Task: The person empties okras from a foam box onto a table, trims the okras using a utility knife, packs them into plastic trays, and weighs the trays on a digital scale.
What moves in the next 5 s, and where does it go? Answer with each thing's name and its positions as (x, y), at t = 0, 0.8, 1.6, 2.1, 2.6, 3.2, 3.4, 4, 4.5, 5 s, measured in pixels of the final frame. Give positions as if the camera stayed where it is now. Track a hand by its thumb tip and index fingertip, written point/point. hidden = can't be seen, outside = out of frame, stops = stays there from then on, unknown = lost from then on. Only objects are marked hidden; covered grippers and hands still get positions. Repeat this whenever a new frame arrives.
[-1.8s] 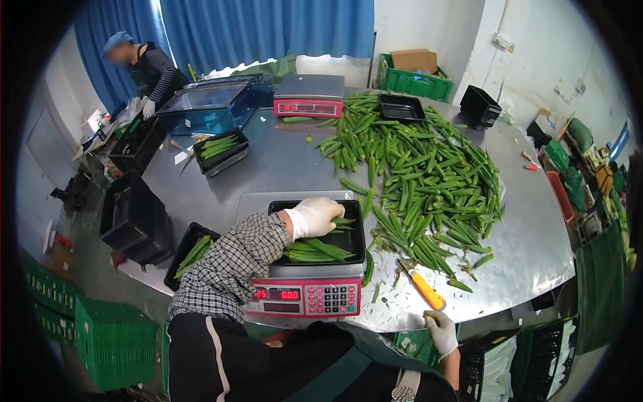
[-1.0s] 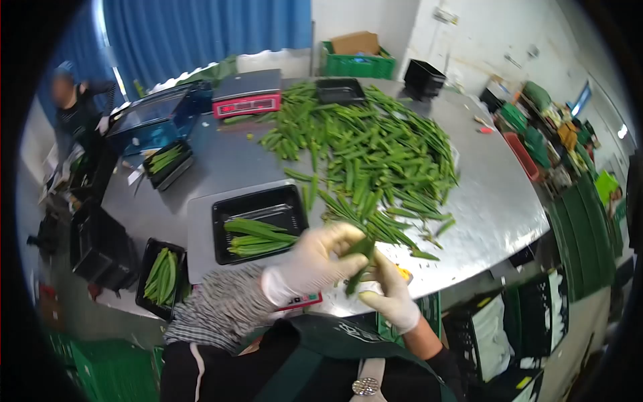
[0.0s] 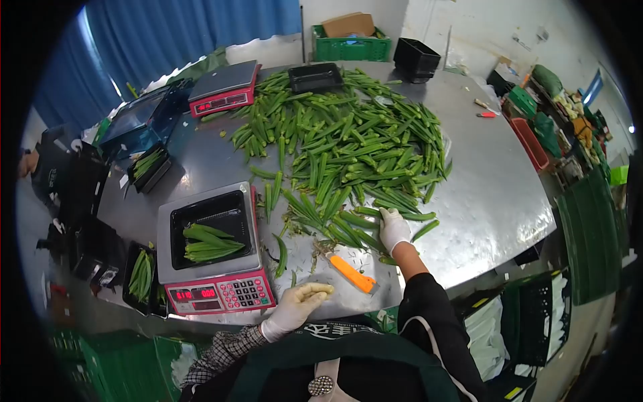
bunch of okra pods: hidden (321, 279) (314, 275) (314, 270) (325, 266) (320, 261) (316, 260) (307, 282) (307, 275) (304, 261)
left hand: (322, 296)/(330, 290) (316, 256)/(330, 252) (305, 250)/(318, 245) (305, 245)/(319, 240) (330, 258)/(336, 255) (318, 260)/(318, 252) (307, 258)/(313, 255) (294, 280)/(301, 270) (300, 257)/(314, 248) (310, 247)/(319, 237)
right hand: (383, 221)/(383, 214) (367, 233)/(366, 226) (356, 163)/(352, 157) (376, 175)/(371, 162) (338, 214)/(333, 206) (360, 199)/(368, 199) (351, 203)/(355, 204) (355, 218)/(348, 211) (358, 209)/(340, 197) (369, 201)/(359, 184)

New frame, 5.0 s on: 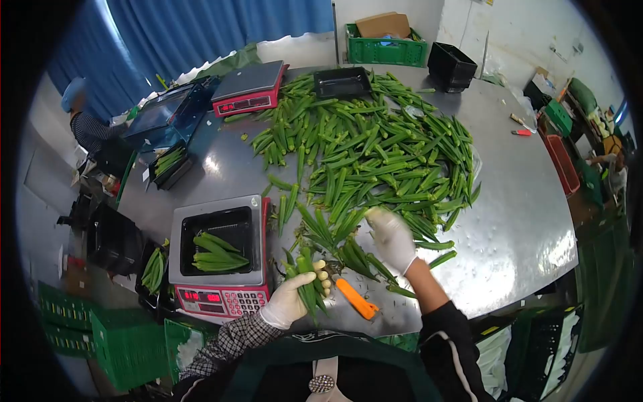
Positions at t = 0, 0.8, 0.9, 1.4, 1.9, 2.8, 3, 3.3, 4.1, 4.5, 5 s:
bunch of okra pods: (307, 282) (327, 283) (325, 281) (316, 274) (305, 287) (205, 241) (205, 241) (205, 241) (208, 233) (209, 234) (172, 248)
left hand: (310, 275)/(322, 264) (322, 262)/(343, 263) (323, 267)/(343, 261) (309, 262)/(324, 251) (285, 282)/(297, 269) (144, 291)/(145, 279) (135, 269)/(135, 257) (161, 246)/(155, 232) (195, 247)/(194, 235) (196, 243)/(195, 236) (146, 233)/(142, 216)
right hand: (380, 232)/(371, 214) (344, 254)/(334, 244) (342, 229)/(335, 220) (387, 213)/(382, 198) (310, 301)/(300, 265) (285, 225)/(286, 210) (326, 247)/(327, 236) (303, 246)/(301, 238) (233, 225)/(230, 216) (241, 239)/(237, 227) (383, 319)/(384, 312)

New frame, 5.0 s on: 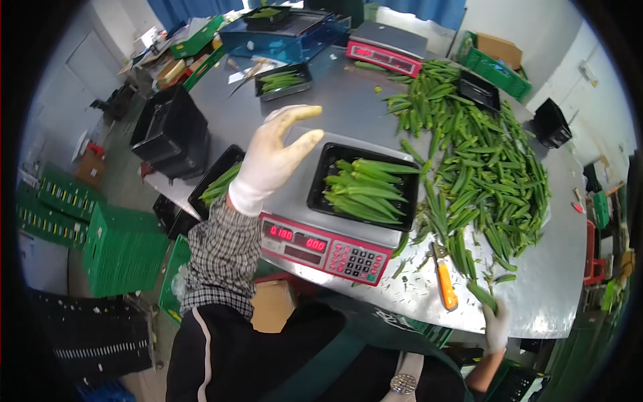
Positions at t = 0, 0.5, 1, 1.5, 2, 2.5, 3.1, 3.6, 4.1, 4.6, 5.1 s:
black plastic tray: (364, 186) (364, 186) (364, 186) (364, 186) (364, 186) (354, 158) (308, 98) (315, 81) stops
black plastic tray: hidden hidden hidden hidden hidden hidden hidden hidden (173, 116) (350, 176) (352, 179)
bunch of okra pods: (370, 180) (386, 184) (391, 182) (374, 177) (374, 177) (359, 152) (307, 96) (315, 79) stops
left hand: (328, 142)/(326, 117) (389, 182)/(389, 170) (391, 166)/(389, 160) (315, 130)/(311, 122) (298, 167)/(294, 166) (308, 149)/(310, 152) (282, 100)/(282, 108) (202, 83)/(193, 77) (168, 104)/(158, 98) (377, 240)/(382, 211) (461, 291)/(470, 275)
right hand: (482, 310)/(484, 305) (477, 349)/(486, 343) (468, 340)/(473, 336) (466, 342)/(467, 342) (465, 336)/(464, 339) (460, 337)/(459, 335) (450, 349)/(452, 352) (466, 322)/(466, 322) (479, 310)/(478, 311) (496, 242)/(497, 242) (519, 315)/(516, 318)

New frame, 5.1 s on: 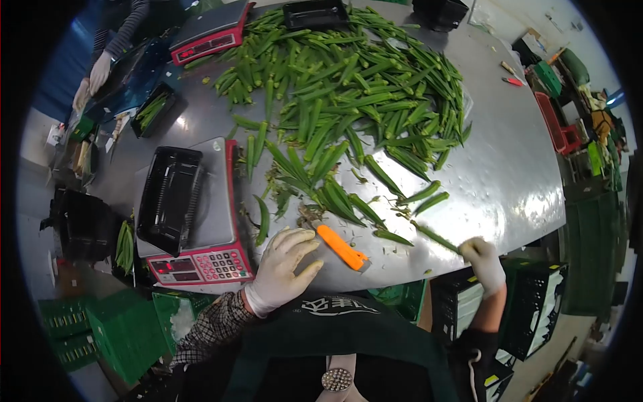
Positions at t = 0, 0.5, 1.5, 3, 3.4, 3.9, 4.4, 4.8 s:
bunch of okra pods: hidden hidden (350, 195) (333, 223) (325, 228) (344, 224) (306, 210) (325, 224)
okra pod: hidden hidden hidden hidden hidden hidden (364, 146) (446, 289)
left hand: (316, 265)/(315, 244) (352, 264)/(354, 250) (351, 192)/(354, 185) (334, 211)/(346, 204) (323, 216)/(337, 208) (331, 198)/(357, 204) (301, 203)/(311, 194) (322, 213)/(334, 201)
right hand: (461, 249)/(460, 254) (419, 209)/(418, 199) (418, 159)/(425, 144) (462, 185)/(461, 177) (448, 163)/(440, 156) (362, 213)/(358, 201) (366, 156)/(366, 144) (449, 294)/(446, 284)

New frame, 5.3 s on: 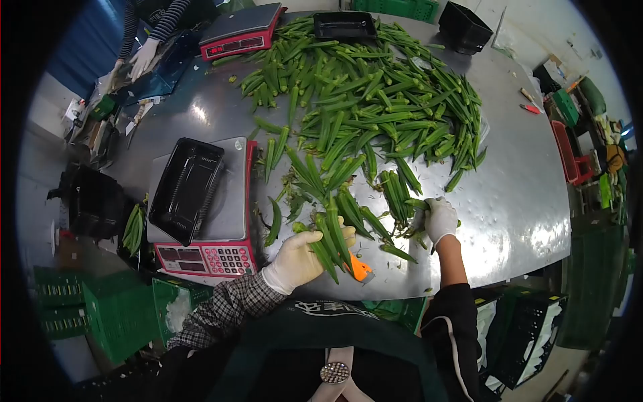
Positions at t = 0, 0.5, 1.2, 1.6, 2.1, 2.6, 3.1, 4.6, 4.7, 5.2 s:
bunch of okra pods: (328, 244) (336, 243) (324, 242) (341, 246) (329, 232) (325, 230) (325, 224) (169, 177) (181, 182) (193, 190)
left hand: (319, 234)/(343, 220) (334, 228)/(353, 220) (319, 224)/(340, 219) (347, 237)/(360, 229) (325, 212)/(345, 211) (320, 215)/(345, 208) (322, 211)/(339, 204) (186, 178)/(175, 153) (190, 185)/(172, 161) (263, 205)/(254, 172)
right hand: (428, 211)/(428, 201) (447, 277)/(449, 266) (426, 210)/(414, 204) (376, 202)/(370, 194) (435, 202)/(427, 199) (401, 197)/(406, 184) (340, 231)/(341, 207) (332, 191)/(329, 175) (338, 157)/(335, 141) (332, 119)/(337, 121)

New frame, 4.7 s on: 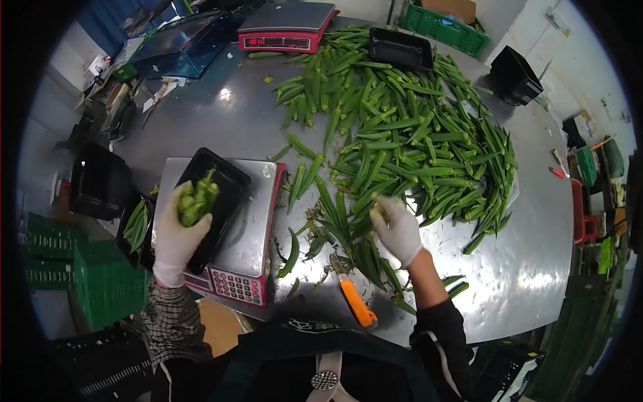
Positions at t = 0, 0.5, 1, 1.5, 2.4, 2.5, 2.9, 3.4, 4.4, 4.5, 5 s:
bunch of okra pods: (197, 201) (209, 212) stops
okra pod: hidden hidden hidden (323, 279) (328, 296) (346, 309) (364, 346) (377, 381) (378, 367) (379, 367) (382, 339)
handful of okra pods: hidden hidden hidden hidden (427, 231) (440, 295) (447, 291) stops
left hand: (209, 218)/(190, 183) (294, 271)/(290, 236) (310, 287)/(312, 262) (320, 259)/(335, 251) (319, 268)/(342, 271) (341, 290)/(362, 289) (369, 333)/(380, 336) (387, 378)/(395, 374) (392, 354)/(394, 360) (393, 355)/(396, 361) (392, 336)/(398, 338)
right hand: (375, 213)/(376, 196) (375, 162)/(379, 165) (380, 147)/(382, 136) (341, 258)/(344, 245) (440, 211)/(438, 209) (454, 291)/(452, 287) (442, 371)/(437, 369) (440, 394)/(432, 391) (409, 387)/(422, 386) (415, 389)/(425, 387) (379, 359)/(374, 351)

